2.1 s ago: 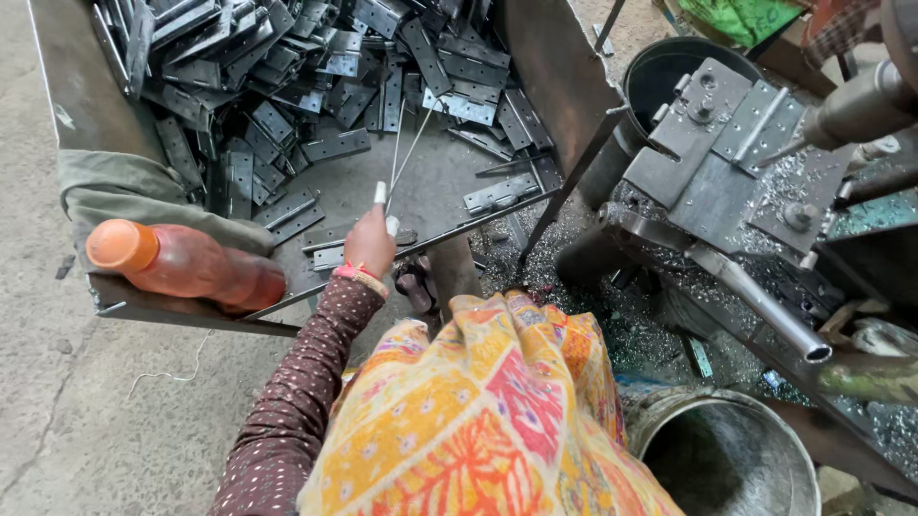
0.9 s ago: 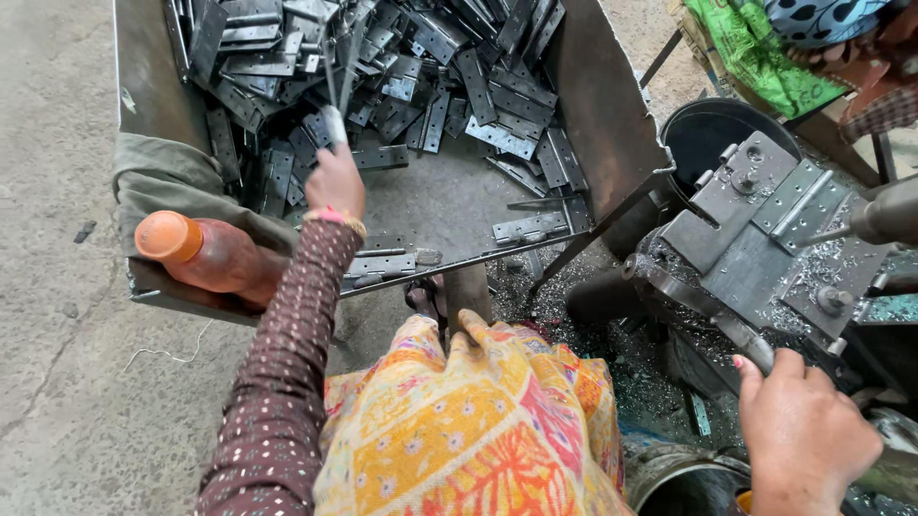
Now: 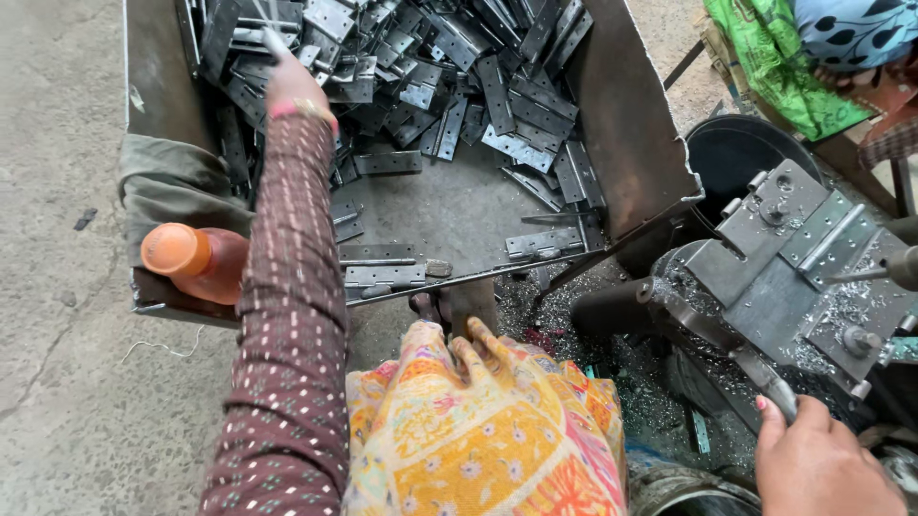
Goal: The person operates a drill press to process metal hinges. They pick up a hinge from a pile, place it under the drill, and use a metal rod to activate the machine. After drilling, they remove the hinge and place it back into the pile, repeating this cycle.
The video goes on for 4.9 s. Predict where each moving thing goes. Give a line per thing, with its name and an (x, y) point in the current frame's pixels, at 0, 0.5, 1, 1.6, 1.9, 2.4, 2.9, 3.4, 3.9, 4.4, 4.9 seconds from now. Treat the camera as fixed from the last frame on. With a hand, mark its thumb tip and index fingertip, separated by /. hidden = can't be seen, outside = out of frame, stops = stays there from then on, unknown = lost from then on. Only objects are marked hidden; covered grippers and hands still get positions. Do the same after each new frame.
bent metal wire rod: (267, 14) (322, 95) (355, 103) (402, 160) (519, 64) (605, 74) (637, 82) stops
metal drill press lever: (767, 381) (773, 391) (772, 397) (776, 397) (779, 399) (785, 399) (771, 399) (763, 409) (780, 413) (806, 432) (800, 426)
steel hinge: hidden hidden hidden (457, 244) (457, 244) (457, 244) (457, 244) (449, 232) (603, 208) (766, 262) (778, 278)
left hand: (299, 79)/(282, 60) (348, 206)/(336, 187) (360, 213)/(353, 197) (388, 253)/(384, 235) (475, 199)/(472, 178) (628, 51)/(656, 44) (506, 161)/(509, 139) (445, 249)/(416, 228) (578, 215)/(566, 166) (751, 304)/(755, 234) (707, 300)/(744, 286)
right hand: (774, 409)/(808, 434) (760, 409)/(800, 437) (753, 419)/(797, 452) (753, 417)/(795, 452) (743, 425)/(788, 441) (734, 434)/(785, 426) (727, 443)/(783, 424) (733, 444)/(781, 423) (720, 447)/(775, 429) (714, 456)/(773, 434) (712, 457)/(772, 434)

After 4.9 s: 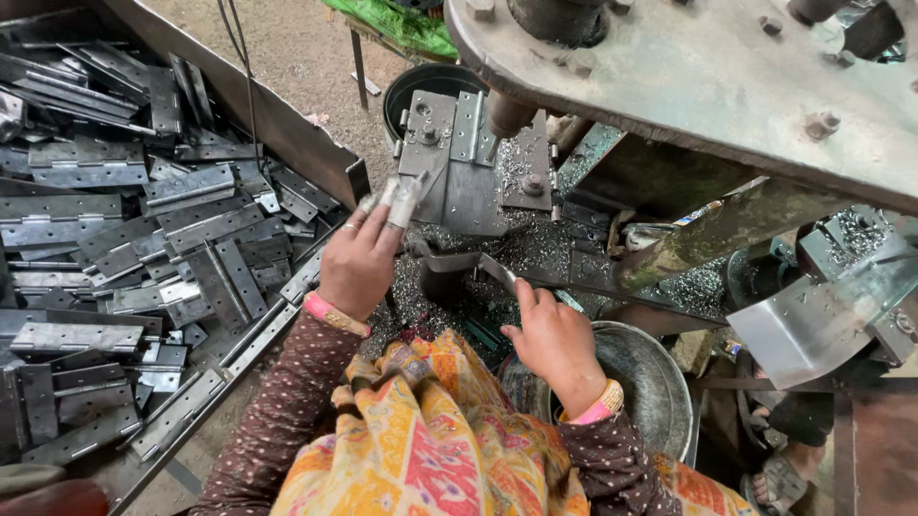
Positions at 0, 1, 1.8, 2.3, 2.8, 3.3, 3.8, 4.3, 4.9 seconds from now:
metal drill press lever: (501, 274) (512, 279) (509, 285) (508, 297) (504, 307) (502, 305) (526, 301) (522, 299) (517, 299)
steel hinge: (473, 129) (473, 129) (474, 107) hidden hidden hidden hidden hidden hidden
steel hinge: (417, 186) (473, 201) (471, 169) (476, 160) (479, 144) (474, 119) (485, 216) (435, 186) (473, 190)
left hand: (397, 234)/(405, 207) (469, 250)/(460, 228) (464, 222)/(456, 209) (464, 207)/(459, 196) (464, 200)/(460, 196) (462, 176)/(459, 178) (468, 256)/(470, 233) (476, 214)/(473, 189) (470, 235)/(461, 209)
right hand: (505, 330)/(523, 282) (505, 315)/(532, 288) (508, 320)/(532, 312) (506, 329)/(530, 321) (504, 337)/(525, 331) (503, 337)/(527, 334) (538, 283)/(571, 268) (535, 285)/(567, 270) (524, 289)/(554, 275)

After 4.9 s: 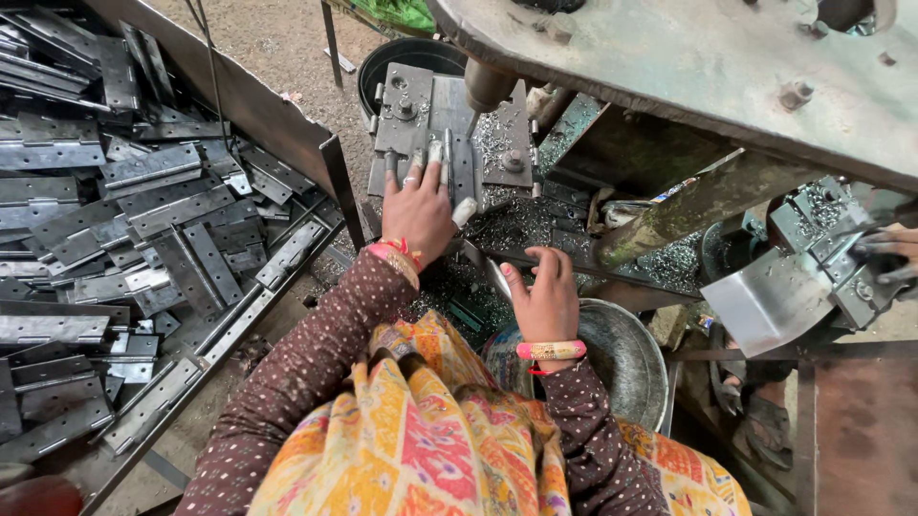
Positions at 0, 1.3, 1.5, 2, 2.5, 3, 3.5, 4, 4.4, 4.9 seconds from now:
metal drill press lever: (496, 277) (485, 299) (497, 279) (497, 274) (506, 289) stops
steel hinge: (449, 166) (452, 151) (455, 123) (449, 107) (460, 100) stops
steel hinge: (198, 269) (198, 269) (198, 269) (198, 269) (198, 269) (210, 253) (227, 250) (169, 262) (287, 165) (275, 161)
left hand: (448, 213)/(438, 187) (439, 202)/(437, 187) (447, 178)/(441, 173) (438, 167)/(433, 164) (366, 229)/(359, 205) (214, 274)/(176, 260) (210, 271)/(175, 242) (167, 269)/(128, 257) (257, 171)/(253, 149) (264, 174)/(232, 130)
right hand: (503, 266)/(533, 252) (485, 323)/(508, 317) (489, 309)/(517, 302) (488, 306)/(518, 299) (497, 313)/(523, 312) (502, 308)/(534, 305) stops

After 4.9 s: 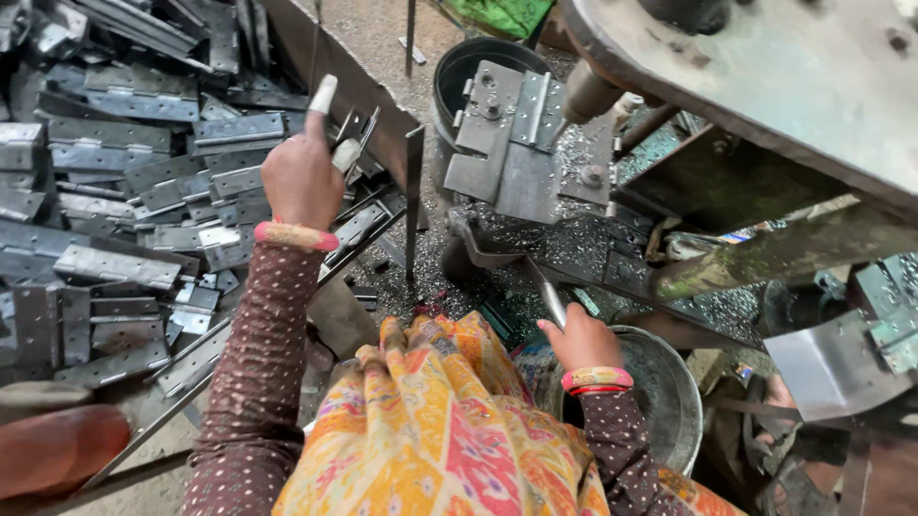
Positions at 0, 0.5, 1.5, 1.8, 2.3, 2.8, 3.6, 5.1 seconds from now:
metal drill press lever: (549, 295) (551, 303) (551, 294) (539, 302) (537, 309) (546, 297) (533, 304) (558, 293)
steel hinge: (356, 140) (510, 186) (532, 173) (534, 167) (541, 164) (540, 140) (541, 126) (514, 169)
left hand: (343, 151)/(322, 104) (535, 238)/(508, 189) (522, 219)/(512, 196) (519, 217)/(514, 193) (529, 210)/(521, 186) (526, 189)/(517, 180) (517, 188)/(513, 184) (529, 206)/(524, 174)
right hand: (541, 322)/(571, 324) (539, 326)/(572, 326) (542, 325)/(568, 326) (540, 334)/(562, 337) (533, 337)/(552, 340) (539, 326)/(563, 330) (529, 335)/(554, 333) (575, 293)/(601, 284)

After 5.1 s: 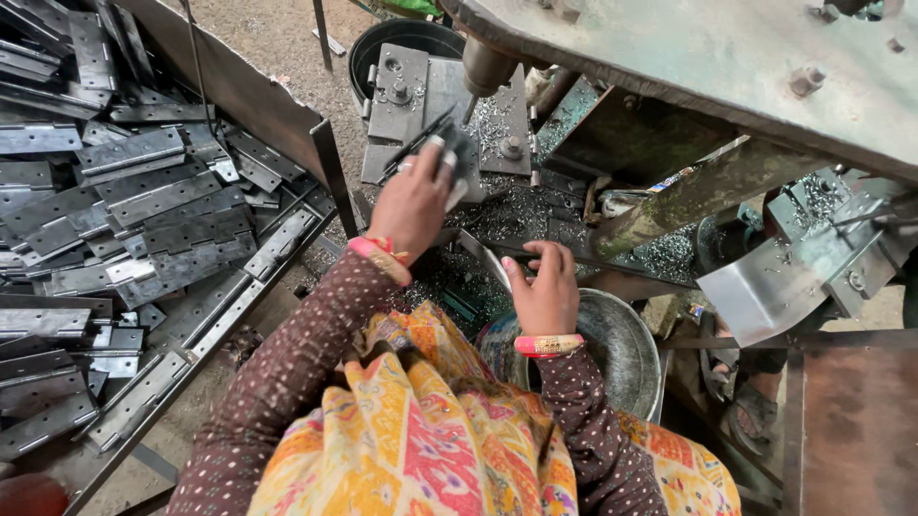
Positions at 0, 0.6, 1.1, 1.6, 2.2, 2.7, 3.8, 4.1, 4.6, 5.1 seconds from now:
metal drill press lever: (491, 264) (493, 268) (479, 282) (479, 288) (473, 272) (484, 280) (495, 275) (496, 280) (500, 274) (497, 269)
steel hinge: (430, 149) (449, 163) (450, 149) (449, 131) (446, 92) (441, 90) (456, 86) stops
steel hinge: (184, 261) (184, 261) (184, 261) (184, 261) (184, 261) hidden (208, 238) (257, 166) (464, 185) (466, 150)
left hand: (448, 183)/(438, 152) (452, 206)/(431, 186) (436, 212)/(430, 192) (435, 188)/(431, 174) (438, 176)/(434, 172) (436, 161)/(435, 156) (216, 242)/(219, 227) (251, 181)/(235, 153) (463, 223)/(442, 195) (450, 193)/(442, 178)
right hand: (507, 262)/(530, 249) (503, 264)/(524, 253) (481, 319)/(503, 302) (479, 315)/(501, 313) (474, 315)/(500, 310) (483, 314)/(508, 315) (492, 304)/(521, 301) (493, 308)/(521, 306) (492, 305)/(522, 295) (491, 299)/(521, 291)

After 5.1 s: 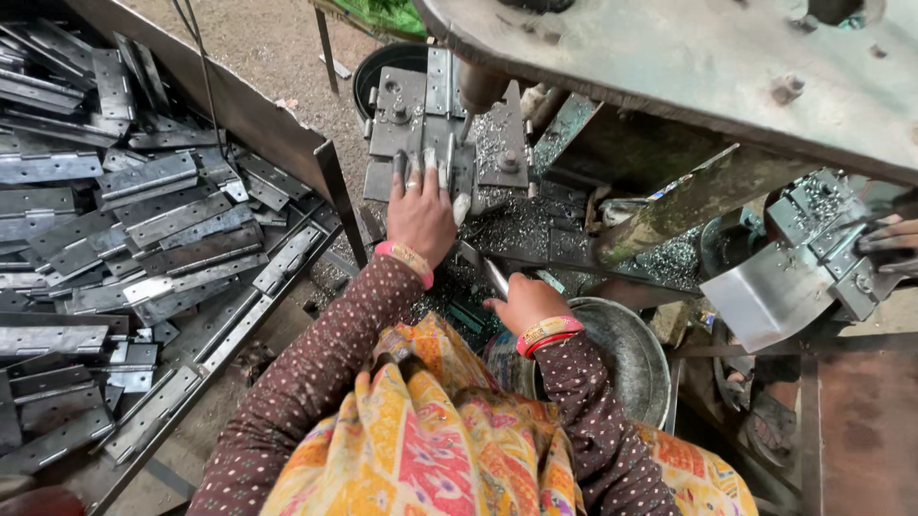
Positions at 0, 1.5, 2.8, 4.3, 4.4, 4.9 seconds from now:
metal drill press lever: (493, 277) (481, 296) (485, 273) (481, 302) (482, 293) (481, 301)
steel hinge: (449, 161) (443, 128) (439, 139) (451, 171) (452, 161) (447, 152)
right hand: (488, 307)/(517, 298) (482, 327)/(509, 323) (496, 281)/(525, 280) (481, 327)/(506, 322) stops

